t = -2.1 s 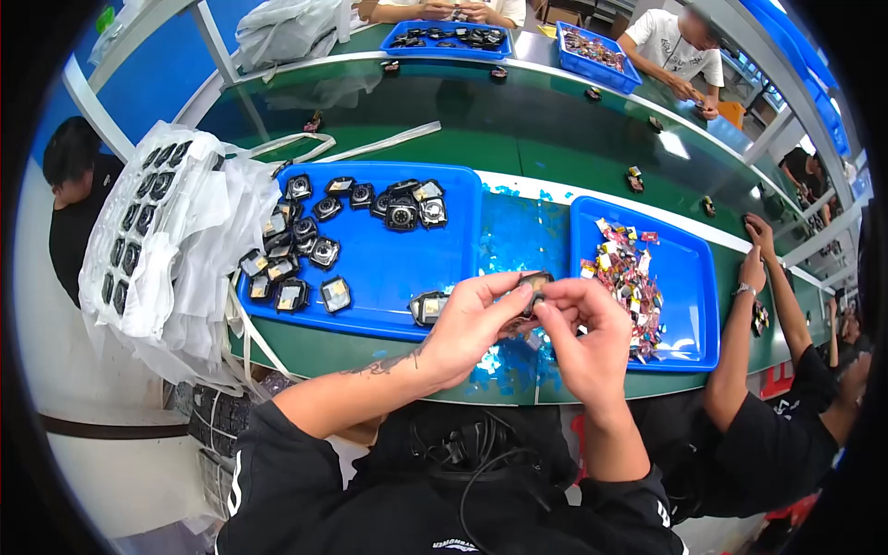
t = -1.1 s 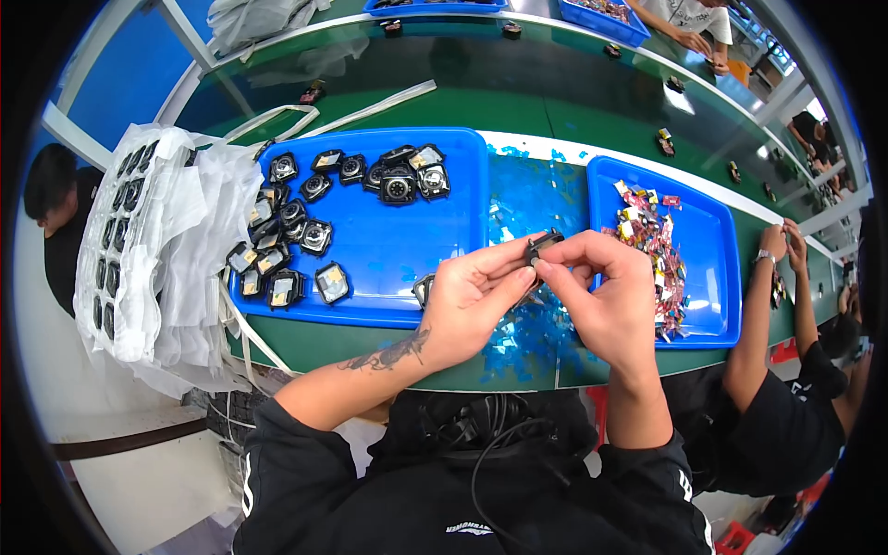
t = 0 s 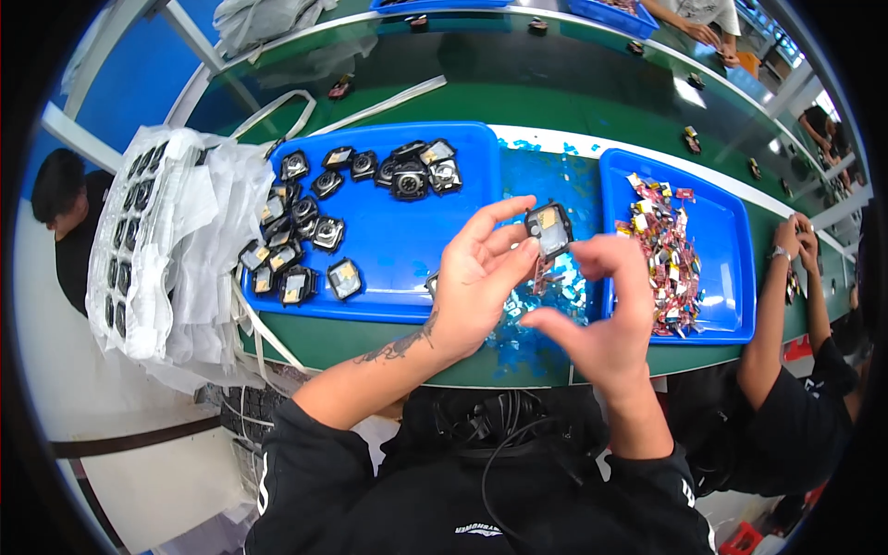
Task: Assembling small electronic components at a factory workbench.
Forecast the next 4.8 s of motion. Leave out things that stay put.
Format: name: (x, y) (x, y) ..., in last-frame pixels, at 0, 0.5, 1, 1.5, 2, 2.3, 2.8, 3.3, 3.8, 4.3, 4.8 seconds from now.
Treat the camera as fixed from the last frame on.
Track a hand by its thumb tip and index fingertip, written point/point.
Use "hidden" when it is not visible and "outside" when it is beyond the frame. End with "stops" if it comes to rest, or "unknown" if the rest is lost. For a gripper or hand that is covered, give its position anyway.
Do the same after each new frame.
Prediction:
black smartwatch case: (549, 229) (552, 255) (553, 273) (558, 271) (569, 259) (567, 255) (574, 255) (563, 264) (566, 99) (632, 118) (632, 118)
red circuit board with battery: (540, 275) (566, 283) (553, 303) (543, 284) (564, 281) (563, 281) (563, 279) (544, 275) (556, 96) (628, 116) (628, 116)
black smartwatch case: (409, 182) (409, 182) (409, 182) (409, 182) (409, 182) (409, 182) (409, 182) (409, 182) (409, 182) (420, 196) (429, 210)
left hand: (531, 244)/(534, 202) (544, 282)/(563, 251) (553, 306)/(563, 284) (552, 294)/(560, 277) (552, 295)/(566, 249) (541, 292)/(561, 244) (548, 286)/(555, 240) (548, 287)/(556, 240) outside (407, 186)/(407, 136) (434, 226)/(432, 187)
right hand: (538, 300)/(574, 253) (581, 283)/(581, 268) (588, 293)/(590, 286) (572, 286)/(589, 265) (575, 279)/(579, 283) (575, 274)/(584, 284) (572, 277)/(578, 286) (557, 282)/(580, 255) (575, 101)/(585, 91) (592, 103)/(597, 98) (666, 221)/(669, 200)

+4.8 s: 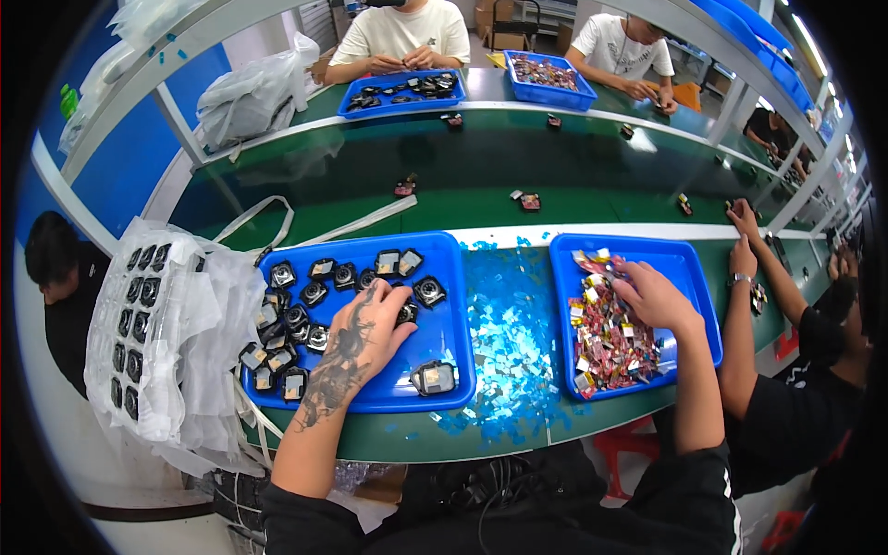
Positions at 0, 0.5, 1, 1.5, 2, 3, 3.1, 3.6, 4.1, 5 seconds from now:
black smartwatch case: (404, 314) (397, 296) (428, 303) (392, 297) (451, 286) (435, 296) (436, 296) (466, 309) (476, 312) (458, 318)
left hand: (410, 327)/(405, 294) (410, 313)/(404, 288) (425, 305)/(446, 294) (401, 295)/(398, 279) (460, 280)/(468, 255) (467, 306)/(472, 297) (466, 305)/(471, 295) (471, 338)/(491, 321) (497, 352)/(498, 332) (487, 339)/(486, 332)
right hand: (616, 286)/(618, 265) (619, 292)/(616, 280) (620, 269)/(620, 262) (643, 284)/(645, 265) (661, 295)/(659, 284) (533, 351)/(533, 337) (525, 368)/(523, 351) (524, 361)/(509, 351) (512, 336)/(513, 328) (601, 302)/(598, 293)

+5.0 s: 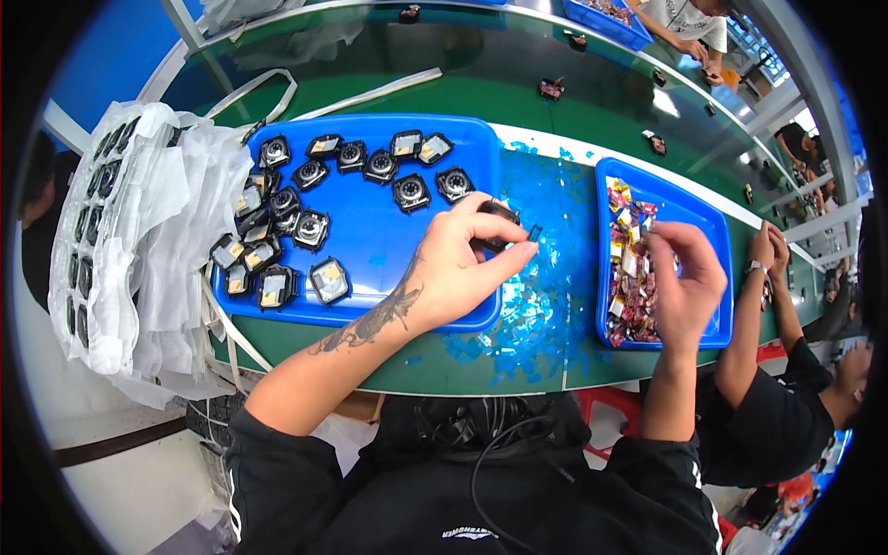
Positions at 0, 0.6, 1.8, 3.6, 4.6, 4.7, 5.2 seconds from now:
black smartwatch case: (497, 222) (546, 230) (562, 254) (605, 230) (589, 252) (594, 250) (583, 251)
red circuit board with battery: hidden hidden (572, 291) (571, 272) (576, 283) (582, 283) (576, 277)
left hand: (528, 254)/(525, 245) (538, 272)/(537, 259) (545, 277)/(561, 260) (529, 245)/(553, 214) (542, 290)/(561, 258) (543, 290)/(563, 253) (544, 285)/(563, 246)
right hand: (653, 245)/(653, 233) (556, 258)/(560, 252) (578, 265)/(576, 250) (559, 291)/(568, 266) (559, 283)/(585, 270) (560, 280)/(590, 270) (561, 275)/(593, 259)

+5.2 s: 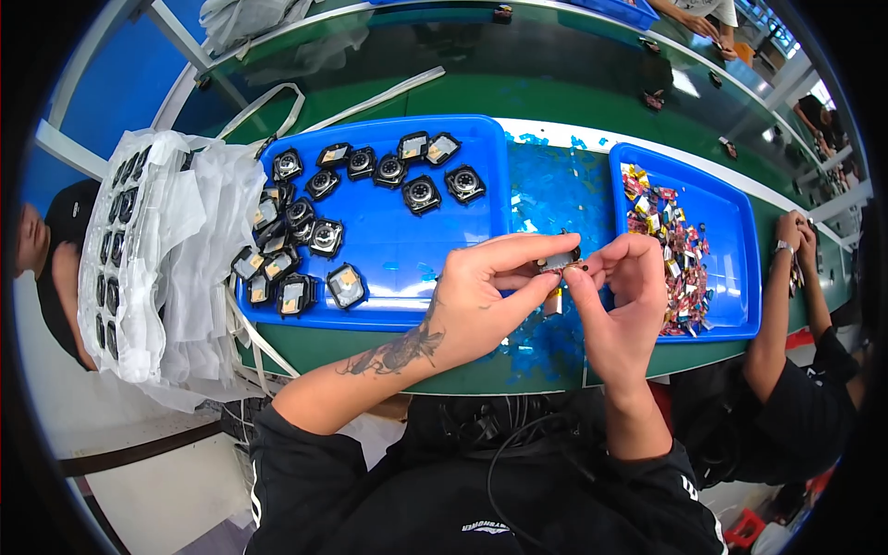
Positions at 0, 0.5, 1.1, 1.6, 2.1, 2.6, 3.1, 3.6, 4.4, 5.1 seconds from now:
black smartwatch case: (558, 255) (551, 119) (694, 133) stops
red circuit board with battery: (556, 282) (563, 127) (689, 128) stops
black smartwatch case: (422, 194) (427, 187) (434, 177) (490, 222) (463, 255) (481, 266) (536, 252) (552, 241) (525, 230) (531, 237)
left hand: (550, 283)/(567, 241) (448, 207)/(448, 170) (429, 168)/(432, 151) (484, 204)/(500, 195) (421, 179)/(485, 175) (437, 188)/(505, 162) (514, 219)/(492, 285) (515, 263)/(540, 222) (518, 232)/(531, 213) (545, 278)/(546, 264)
right hand: (568, 271)/(601, 252) (569, 131)/(577, 99) (647, 146)/(649, 142) (589, 224)/(588, 199) (494, 291)/(479, 264) (499, 279)/(510, 237) (541, 280)/(539, 225) (547, 282)/(560, 235) (697, 210)/(701, 202) (565, 260)/(573, 252)

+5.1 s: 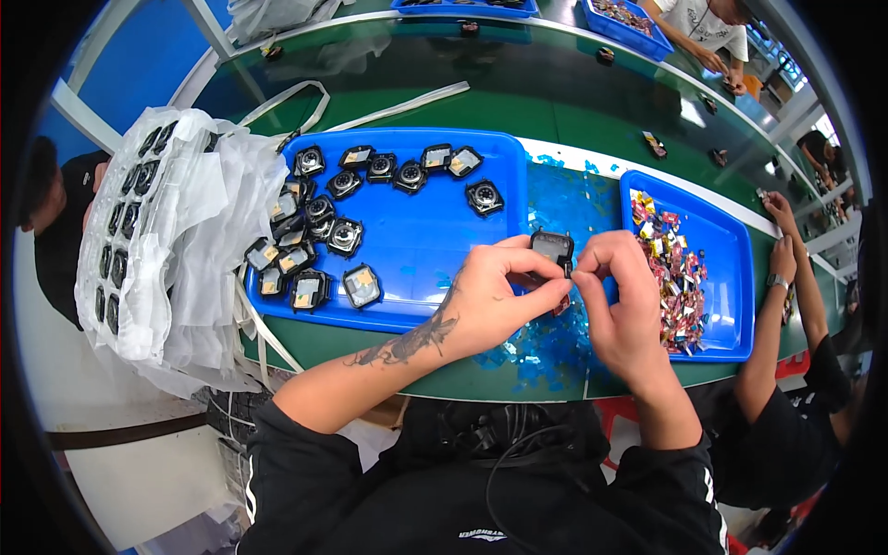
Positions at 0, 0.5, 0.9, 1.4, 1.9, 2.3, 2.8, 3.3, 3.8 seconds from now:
black smartwatch case: (551, 251) (559, 254) (525, 227) (518, 236) (563, 257) (567, 248) (576, 249) stops
red circuit board with battery: (561, 301) (562, 307) (589, 301) (598, 297) (572, 288) (568, 291) (579, 297) (575, 307) (574, 298)
left hand: (560, 291)/(561, 278) (564, 293)/(567, 290) (524, 243)/(521, 209) (510, 219)/(520, 211) (556, 277)/(575, 243) (555, 267)/(563, 232) (551, 276)/(570, 236) (551, 282)/(570, 244) (547, 268)/(565, 225)
right hand: (581, 275)/(589, 268) (580, 286)/(577, 265) (614, 275)/(606, 273) (605, 276)/(591, 265) (575, 281)/(575, 264) (577, 277)/(581, 262) (574, 274)/(579, 266) (575, 280)/(598, 279) (573, 279)/(603, 254)

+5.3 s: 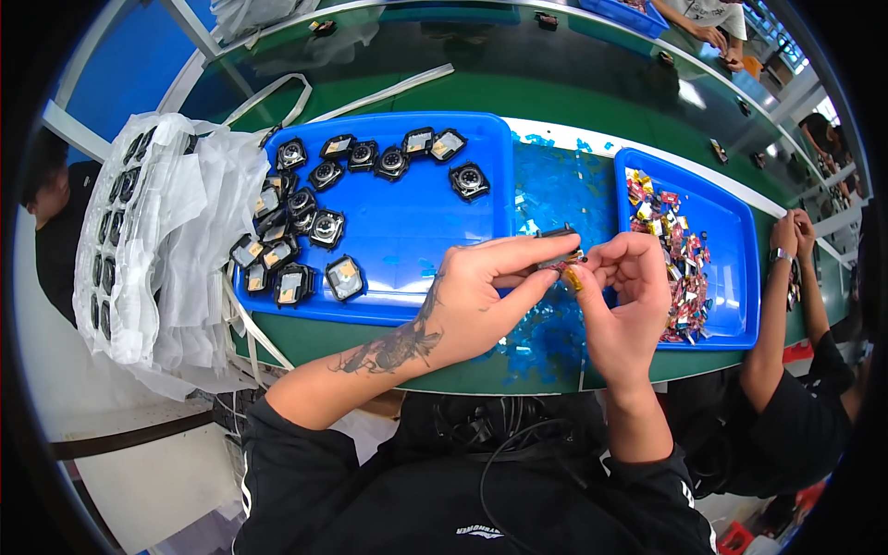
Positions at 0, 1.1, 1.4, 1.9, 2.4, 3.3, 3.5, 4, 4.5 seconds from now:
black smartwatch case: (558, 247) (614, 100) stops
red circuit board with battery: (568, 271) (618, 97) stops
black smartwatch case: (469, 180) (461, 188) (486, 190) (484, 192) (527, 236) stops
red circuit board with battery: hidden hidden hidden (677, 192) (554, 291) (552, 286) (553, 294) (547, 282) (589, 284)
left hand: (545, 278)/(566, 237) (469, 198)/(460, 185) (463, 172)/(496, 180) (506, 216)/(523, 189) (553, 288)/(555, 276) (551, 277)/(549, 271) (551, 283)/(553, 275) (549, 275)/(544, 267) (516, 237)/(527, 209)
right hand: (571, 268)/(600, 253) (619, 107)/(623, 102) (662, 197)/(665, 194) (692, 194)/(696, 189) (575, 270)/(573, 259) (583, 243)/(569, 247) (580, 253)/(571, 261) (579, 246)/(575, 224) (592, 268)/(582, 249)

